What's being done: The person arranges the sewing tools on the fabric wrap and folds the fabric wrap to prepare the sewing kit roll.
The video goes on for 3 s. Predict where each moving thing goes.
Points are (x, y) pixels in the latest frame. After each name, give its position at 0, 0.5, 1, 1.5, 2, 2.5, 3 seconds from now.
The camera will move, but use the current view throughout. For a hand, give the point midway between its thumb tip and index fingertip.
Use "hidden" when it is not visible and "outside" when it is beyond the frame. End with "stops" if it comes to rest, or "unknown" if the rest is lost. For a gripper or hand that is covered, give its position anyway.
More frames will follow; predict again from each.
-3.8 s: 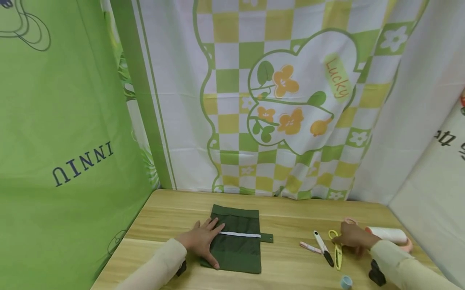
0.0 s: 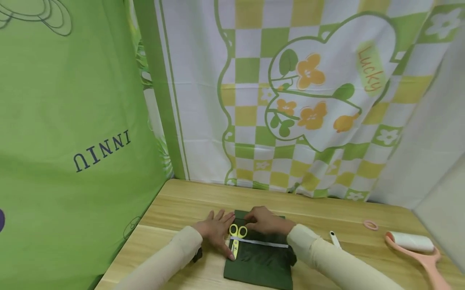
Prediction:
white and black thread snips: (336, 242) (336, 242) (340, 250) (345, 251) (299, 232) (260, 216) (260, 229)

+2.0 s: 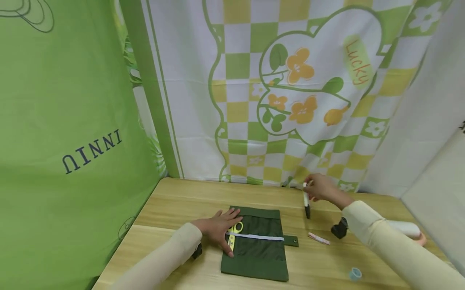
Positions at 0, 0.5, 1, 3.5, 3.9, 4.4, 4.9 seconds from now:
white and black thread snips: (294, 225) (254, 210) (255, 223) (252, 245) stops
light blue thread spool: (355, 274) hidden hidden (352, 270) (311, 224) (245, 226) (245, 226)

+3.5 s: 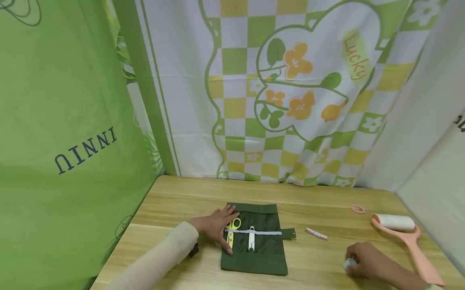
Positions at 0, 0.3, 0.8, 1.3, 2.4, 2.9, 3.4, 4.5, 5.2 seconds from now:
light blue thread spool: (349, 264) (309, 221) (244, 224) (243, 223) (242, 227) (240, 229) stops
right hand: (345, 259) (306, 221) (244, 223) (243, 224) (242, 226) (242, 223) (244, 222) (249, 211) (325, 208)

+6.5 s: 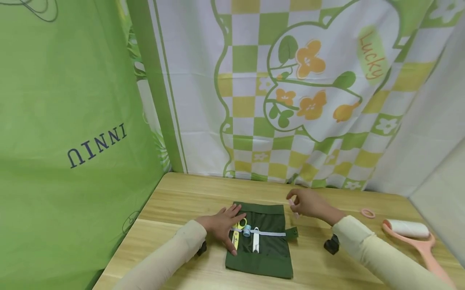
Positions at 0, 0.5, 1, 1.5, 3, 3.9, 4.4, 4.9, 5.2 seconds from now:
dark green fabric wrap: (259, 239) (259, 239) (259, 239) (259, 239) (260, 238) (277, 243) stops
small pink and white tube: (294, 207) (265, 217) (265, 224) (265, 231) (277, 232) stops
right hand: (290, 202) (266, 211) (267, 215) (266, 221) (293, 277) (303, 223) (314, 261) (312, 272) (315, 267)

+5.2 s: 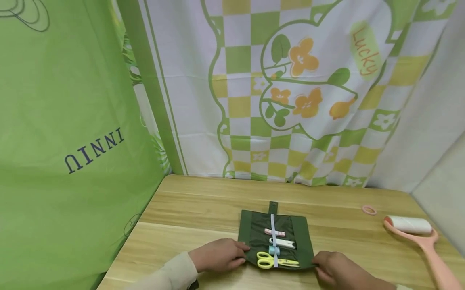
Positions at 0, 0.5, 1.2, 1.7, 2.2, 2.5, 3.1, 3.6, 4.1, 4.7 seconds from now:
dark green fabric wrap: (276, 240) (276, 238) (276, 237) (275, 236) (275, 235) (275, 235) (275, 232) (270, 229) (273, 232) (275, 237)
left hand: (249, 258) (248, 246) (250, 239) (250, 245) (248, 241) (247, 236) (249, 218) (246, 218) (248, 216) (252, 218)
right hand: (315, 266) (312, 251) (308, 244) (307, 251) (309, 247) (308, 243) (308, 229) (304, 223) (305, 228) (305, 235)

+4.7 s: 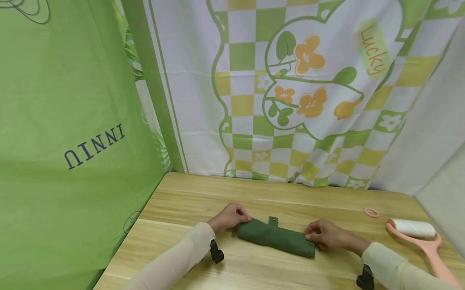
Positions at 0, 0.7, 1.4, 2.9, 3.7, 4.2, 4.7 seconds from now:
left hand: (253, 218) (252, 218) (270, 226) (270, 233) stops
right hand: (306, 236) (303, 233) (274, 215) (272, 224) (272, 235) (272, 235) unknown

